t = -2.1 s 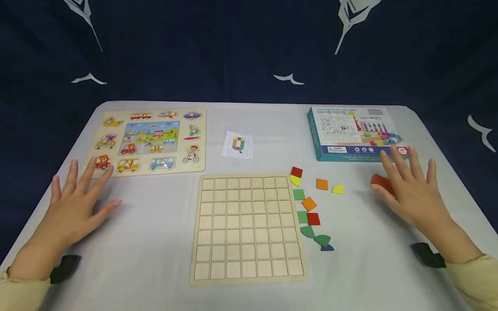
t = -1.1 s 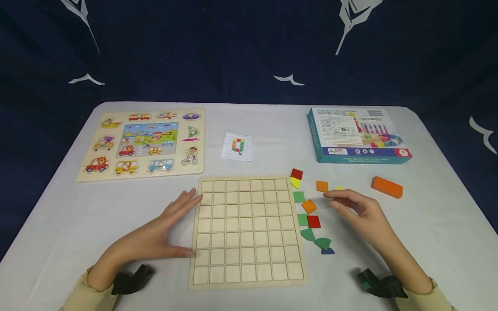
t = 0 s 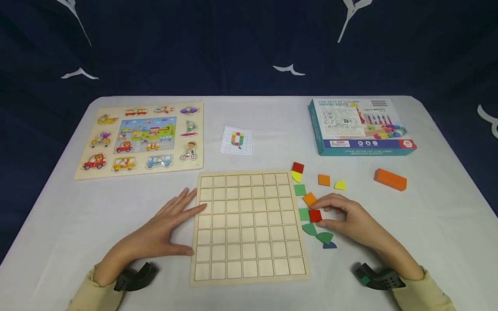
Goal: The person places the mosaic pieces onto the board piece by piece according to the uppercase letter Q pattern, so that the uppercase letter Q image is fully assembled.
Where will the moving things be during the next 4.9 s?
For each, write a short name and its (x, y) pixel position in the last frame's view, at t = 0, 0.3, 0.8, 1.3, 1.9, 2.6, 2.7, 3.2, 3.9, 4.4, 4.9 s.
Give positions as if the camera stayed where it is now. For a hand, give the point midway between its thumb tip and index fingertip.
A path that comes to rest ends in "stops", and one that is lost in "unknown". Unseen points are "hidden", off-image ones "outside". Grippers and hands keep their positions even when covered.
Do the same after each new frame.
red square tile: (315, 216) (315, 216) (315, 214) (305, 204) (253, 218) (248, 231) stops
right hand: (320, 218) (319, 218) (318, 216) (307, 206) (257, 220) (249, 235) (249, 235) (251, 234) (311, 180) (303, 190) (300, 190)

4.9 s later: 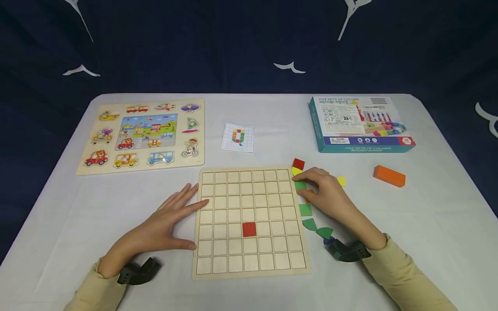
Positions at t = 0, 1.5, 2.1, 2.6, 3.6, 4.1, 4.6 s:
green square tile: (300, 185) (266, 207) (262, 212) stops
right hand: (301, 186) (266, 209) (262, 214) (266, 208) (319, 206) (316, 209) (314, 212)

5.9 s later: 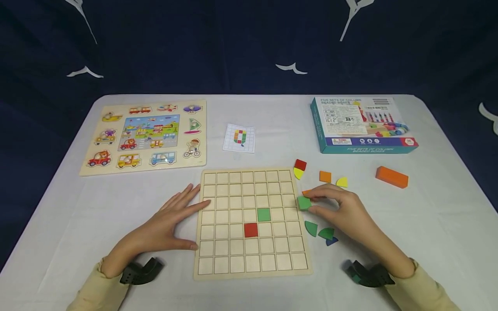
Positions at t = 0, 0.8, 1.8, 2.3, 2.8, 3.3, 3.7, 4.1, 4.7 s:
green square tile: (303, 203) (263, 199) stops
right hand: (313, 204) (271, 200) (270, 204) (268, 202) (270, 199) (303, 180) (318, 190) (317, 194) (316, 195)

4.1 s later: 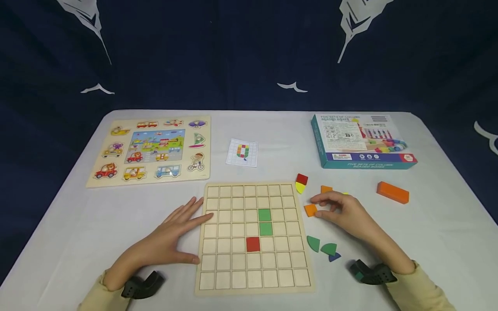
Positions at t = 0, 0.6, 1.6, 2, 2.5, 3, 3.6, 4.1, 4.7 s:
orange square tile: (310, 210) (310, 210) (308, 200) (280, 187) (247, 206) (240, 220) (238, 226) stops
right hand: (319, 208) (317, 209) (315, 200) (285, 188) (252, 207) (244, 221) (242, 228) (242, 230) (252, 214)

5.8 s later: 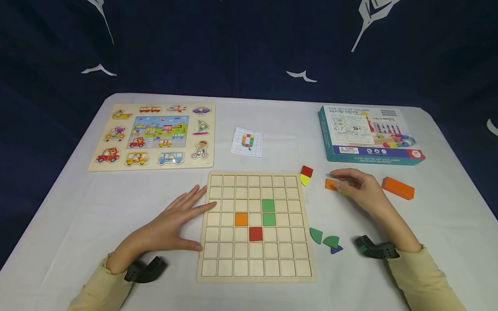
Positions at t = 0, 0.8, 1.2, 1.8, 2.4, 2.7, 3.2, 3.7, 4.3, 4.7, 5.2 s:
orange square tile: (331, 184) (331, 185) (331, 184) (332, 182) (325, 172) (304, 170) (261, 181) (245, 198) (242, 202) stops
right hand: (337, 179) (331, 185) (332, 184) (334, 181) (326, 172) (304, 169) (262, 182) (246, 200) (242, 204) (241, 205) (254, 192)

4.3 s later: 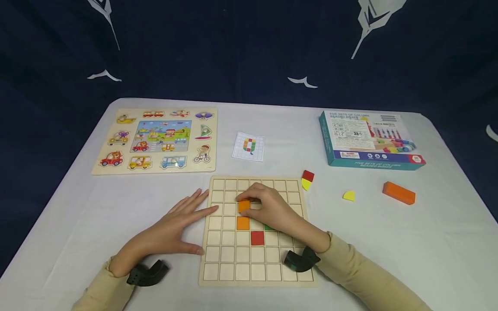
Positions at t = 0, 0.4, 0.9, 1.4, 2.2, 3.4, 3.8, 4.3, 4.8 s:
red square tile: (308, 175) (308, 175) (308, 175) (308, 175) (308, 175) (312, 171) (303, 165) (267, 181) (258, 191)
right hand: (244, 208) (243, 209) (256, 196) (315, 167) (311, 174) (313, 171) (305, 165) (268, 182) (260, 192)

